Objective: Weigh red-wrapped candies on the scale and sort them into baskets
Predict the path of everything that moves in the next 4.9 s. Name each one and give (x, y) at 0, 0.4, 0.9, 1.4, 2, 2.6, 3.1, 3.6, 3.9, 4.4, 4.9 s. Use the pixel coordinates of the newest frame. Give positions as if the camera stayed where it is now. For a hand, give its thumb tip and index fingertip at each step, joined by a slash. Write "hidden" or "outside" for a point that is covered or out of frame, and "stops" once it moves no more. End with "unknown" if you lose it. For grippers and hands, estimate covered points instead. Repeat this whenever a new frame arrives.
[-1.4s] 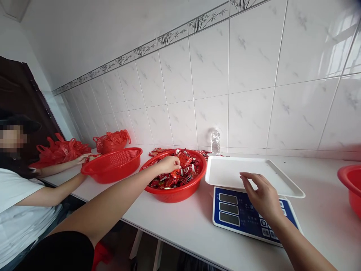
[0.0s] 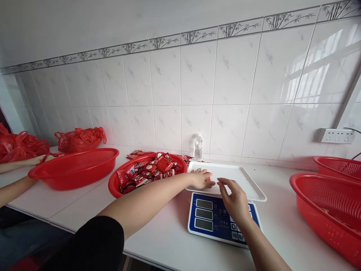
bunch of red-orange wrapped candies: (208, 179) (200, 181) (200, 181) (200, 181) (200, 181) (200, 181) (200, 181) (200, 181) (208, 178) (213, 180) (218, 171)
small red wrapped candies: hidden hidden hidden hidden (151, 190) (156, 168) (160, 163) (202, 174) (209, 178) (214, 179) (219, 171)
left hand: (217, 185)/(214, 175) (214, 169)/(211, 163) (186, 163)/(186, 160) (154, 196)/(158, 188) (143, 207)/(157, 191) (155, 177)/(161, 168) (163, 168)/(165, 164) (199, 177)/(204, 170) (218, 186)/(211, 172) (217, 184)/(213, 179) (227, 177)/(223, 174)

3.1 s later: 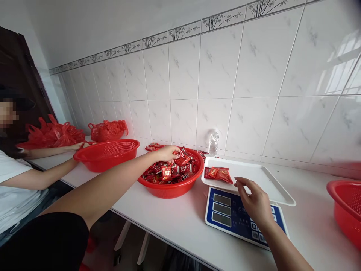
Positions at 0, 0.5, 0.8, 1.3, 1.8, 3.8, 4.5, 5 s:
bunch of red-orange wrapped candies: (218, 175) (218, 175) (226, 172) (231, 175) (238, 167) hidden hidden hidden
small red wrapped candies: (177, 154) (220, 168) (226, 172) (231, 174) (238, 167) hidden hidden hidden
left hand: (180, 159)/(181, 156) (217, 171)/(222, 164) (237, 181)/(229, 166) (235, 179)/(229, 174) (247, 173)/(242, 170) unknown

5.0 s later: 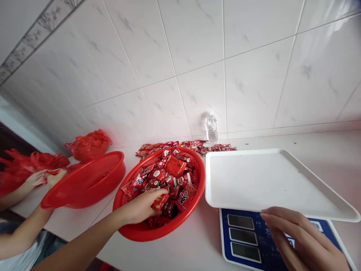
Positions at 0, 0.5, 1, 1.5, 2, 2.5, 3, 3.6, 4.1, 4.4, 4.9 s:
bunch of red and gold wrapped candies: (160, 200) (165, 198) (163, 173) (186, 163) (232, 181) (230, 184) stops
small red wrapped candies: hidden hidden hidden hidden hidden hidden hidden hidden hidden (171, 198) (166, 190)
left hand: (161, 211)/(168, 190) (166, 217)/(171, 199) (163, 192)/(170, 170) (187, 177)/(194, 158) (232, 181)/(233, 160) (184, 189)/(182, 181) (167, 200)/(176, 177) (171, 216)/(169, 213) (175, 217)/(172, 214) (175, 213)/(173, 212) (168, 202)/(167, 204)
right hand: (275, 232)/(264, 220) (270, 233)/(258, 228) (269, 229)/(259, 224) (269, 226)/(258, 221) (272, 218)/(258, 213) (269, 225)/(255, 219) (266, 227)/(255, 222) (264, 228)/(254, 224) (264, 226)/(254, 224) (264, 226)/(254, 223) (266, 226)/(257, 223)

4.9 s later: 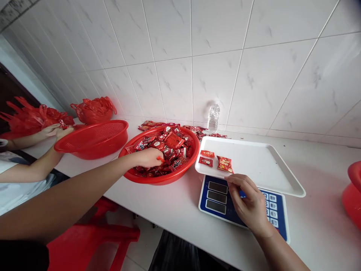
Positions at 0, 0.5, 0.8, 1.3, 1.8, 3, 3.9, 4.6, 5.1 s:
bunch of red and gold wrapped candies: (215, 161) (215, 161) (215, 161) (215, 161) (215, 161) (215, 155) (212, 149) (227, 147) (218, 153)
small red wrapped candies: (160, 158) (170, 153) (192, 144) (207, 152) (202, 152) (202, 152) (209, 149) (203, 150) (203, 150)
left hand: (161, 164)/(160, 166) (173, 157)/(173, 153) (195, 151)/(197, 146) (216, 153)/(220, 137) (201, 189)/(204, 184) (206, 198)/(208, 200) (209, 192)/(213, 195) (212, 195)/(217, 198) (212, 198)/(217, 201)
right hand: (232, 186)/(226, 182) (232, 185)/(226, 181) (236, 183)/(227, 179) (237, 180)/(229, 175) (222, 170)/(218, 160) (210, 140)/(210, 138) (214, 148)/(210, 147) (220, 133)/(221, 138) (223, 152)/(225, 143)

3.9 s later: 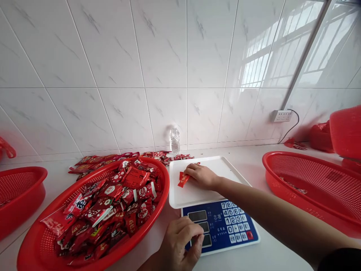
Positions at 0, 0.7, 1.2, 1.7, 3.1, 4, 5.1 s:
bunch of red and gold wrapped candies: (186, 178) (199, 172) (193, 181) (183, 180) (178, 176) (179, 177) hidden
small red wrapped candies: (184, 179) (178, 183) (178, 183) (178, 183) (175, 178) (178, 176) (184, 165)
left hand: (198, 236)/(204, 237) (202, 238)/(208, 239) (203, 243)/(209, 244) (204, 244)/(210, 247) (209, 246)/(211, 248) (209, 246)/(212, 249) (208, 241)/(213, 246)
right hand: (187, 177)/(183, 176) (191, 160)/(192, 165) (198, 178)/(196, 169) (181, 191)/(182, 171) (177, 178)/(182, 173) (178, 180)/(179, 175) unknown

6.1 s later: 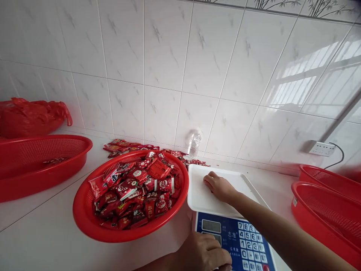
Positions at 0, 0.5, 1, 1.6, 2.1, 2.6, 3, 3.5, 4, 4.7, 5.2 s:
handful of red wrapped candies: hidden hidden hidden (159, 209) (158, 205) (163, 190) (160, 202) (190, 169) (216, 191) stops
red and white wrapped candies: hidden hidden hidden hidden hidden hidden hidden hidden hidden (170, 186) (192, 174)
left hand: (232, 266)/(228, 268) outside outside/(234, 270) (154, 231)/(165, 197) (155, 221)/(161, 203) (164, 208)/(171, 188) (156, 219)/(165, 203) (193, 183)/(194, 170) (213, 185)/(213, 174) (170, 191)/(170, 184) (200, 170)/(196, 167)

